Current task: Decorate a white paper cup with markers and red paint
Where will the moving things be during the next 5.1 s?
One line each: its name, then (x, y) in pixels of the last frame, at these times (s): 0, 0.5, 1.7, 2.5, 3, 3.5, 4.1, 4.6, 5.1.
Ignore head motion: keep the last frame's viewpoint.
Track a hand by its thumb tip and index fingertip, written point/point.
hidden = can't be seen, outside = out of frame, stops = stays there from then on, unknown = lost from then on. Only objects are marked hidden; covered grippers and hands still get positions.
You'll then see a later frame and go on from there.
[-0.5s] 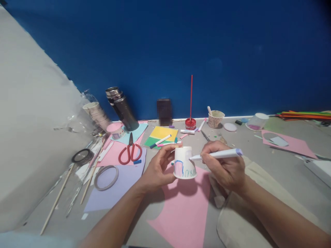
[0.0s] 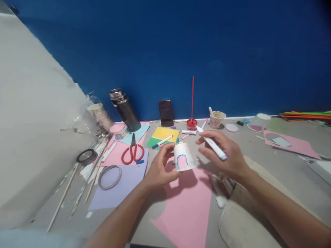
white paper cup with drawings: (184, 157) (186, 161) (184, 178) (186, 159) stops
white marker with lavender end: (212, 143) (199, 152) (197, 165) (230, 152) (221, 166) stops
left hand: (181, 173)/(178, 147) (186, 178)/(177, 143) (190, 161)/(208, 173) (181, 172)/(181, 146) (184, 174)/(181, 146) (185, 175)/(182, 147) (187, 176)/(180, 148) stops
right hand: (199, 150)/(198, 137) (192, 173)/(190, 145) (196, 196)/(188, 155) (212, 154)/(209, 145) (207, 166)/(205, 166) stops

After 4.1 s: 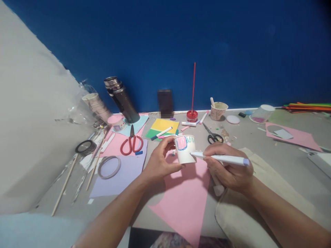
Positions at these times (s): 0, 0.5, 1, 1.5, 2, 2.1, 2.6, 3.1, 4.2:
white marker with lavender end: (220, 158) (221, 159) (221, 159) (221, 160) (222, 157) (223, 158) (227, 156) (228, 155) (223, 161)
right hand: (207, 157)/(203, 158) (208, 158)/(204, 159) (207, 158)/(205, 158) (209, 159)/(205, 159) (208, 156)/(206, 157) (208, 155)/(206, 157) (212, 154)/(209, 156) (212, 153)/(210, 156) (210, 160)/(206, 161)

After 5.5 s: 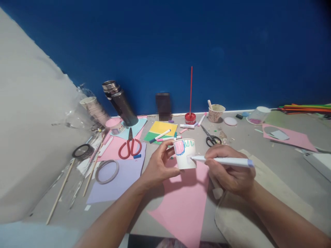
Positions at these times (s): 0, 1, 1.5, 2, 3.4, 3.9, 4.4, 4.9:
white paper cup with drawings: (185, 154) (184, 153) (182, 150) (185, 157) (185, 141) (175, 146) (183, 156) (183, 156)
white marker with lavender end: (222, 161) (223, 162) (219, 161) (215, 141) (214, 146) (210, 149) (202, 151) (201, 150)
left hand: (185, 173)/(178, 144) (185, 171)/(177, 143) (183, 166)/(175, 141) (181, 171)/(181, 140) (184, 158)/(167, 136) (177, 154)/(166, 133) (183, 182)/(182, 142) (179, 177)/(179, 140)
right hand: (208, 158)/(206, 162) (209, 160)/(206, 164) (208, 158)/(205, 162) (206, 140)/(203, 137) (198, 143)/(203, 141) (196, 145)/(200, 143) (190, 177)/(191, 143) (191, 174)/(190, 144)

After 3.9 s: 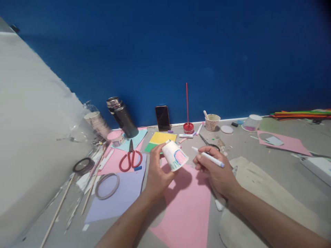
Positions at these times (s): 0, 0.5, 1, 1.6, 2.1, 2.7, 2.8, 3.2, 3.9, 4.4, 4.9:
white paper cup with drawings: (175, 156) (183, 165) (183, 166) (171, 151) (176, 154) (187, 174) (184, 178) stops
white marker with lavender end: (208, 157) (201, 160) (200, 158) (202, 149) (190, 144) (203, 140) (202, 140) (202, 139) (197, 142) (197, 146) (199, 156)
left hand: (177, 164)/(166, 144) (184, 191)/(182, 151) (180, 187)/(179, 150) (173, 164)/(164, 141) (177, 165)/(169, 147) (192, 203)/(189, 172) (188, 191)/(183, 164) (180, 156)/(181, 159) (184, 149)/(186, 149) (186, 153)/(187, 155) (182, 197)/(189, 180)
right hand: (195, 154)/(198, 152) (190, 187)/(190, 153) (192, 183)/(190, 154) (201, 156)/(195, 145) (192, 155)/(190, 154) (196, 140)/(195, 144) (197, 139)/(197, 144) (197, 137)/(200, 143) (193, 140)/(194, 144) (204, 130)/(204, 136) (200, 135)/(202, 140)

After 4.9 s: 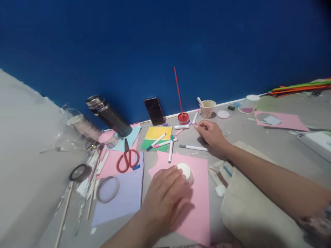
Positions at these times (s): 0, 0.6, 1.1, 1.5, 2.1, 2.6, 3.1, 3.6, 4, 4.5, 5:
white paper cup with drawings: (185, 174) (181, 162) (173, 149) (172, 150) (174, 152) (170, 148) (178, 153) (182, 156) (185, 159) stops
long red paintbrush: (178, 92) (178, 92) (178, 95) (189, 86) (196, 94) (206, 89) (243, 136) (239, 143) (238, 146) stops
left hand: (182, 195)/(186, 179) (176, 173)/(178, 151) (171, 160)/(165, 140) (172, 161)/(163, 142) (172, 163)/(164, 142) (172, 159)/(162, 140) (178, 166)/(168, 145) (177, 173)/(173, 147) (181, 176)/(177, 148) stops
right hand: (195, 127)/(198, 132) (192, 135)/(194, 138) (174, 97)/(180, 96) (183, 93)/(184, 100) (187, 101)/(187, 107) (194, 92)/(195, 99) (228, 129)/(221, 133) (231, 137)/(228, 142) (225, 143)/(221, 147) (224, 145)/(220, 149) (228, 143)/(223, 148)

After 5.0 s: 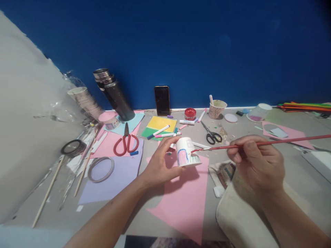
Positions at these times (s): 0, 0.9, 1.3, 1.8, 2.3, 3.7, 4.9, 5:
long red paintbrush: (262, 143) (263, 143) (263, 143) (264, 144) (265, 144) (267, 144) (272, 143) (272, 143)
right hand: (245, 140)/(236, 146) (243, 140)/(236, 145) (244, 141)/(235, 146) (241, 141)/(234, 146) (243, 141)/(236, 145) (247, 140)/(238, 146) (252, 138)/(242, 143) (252, 139)/(241, 144)

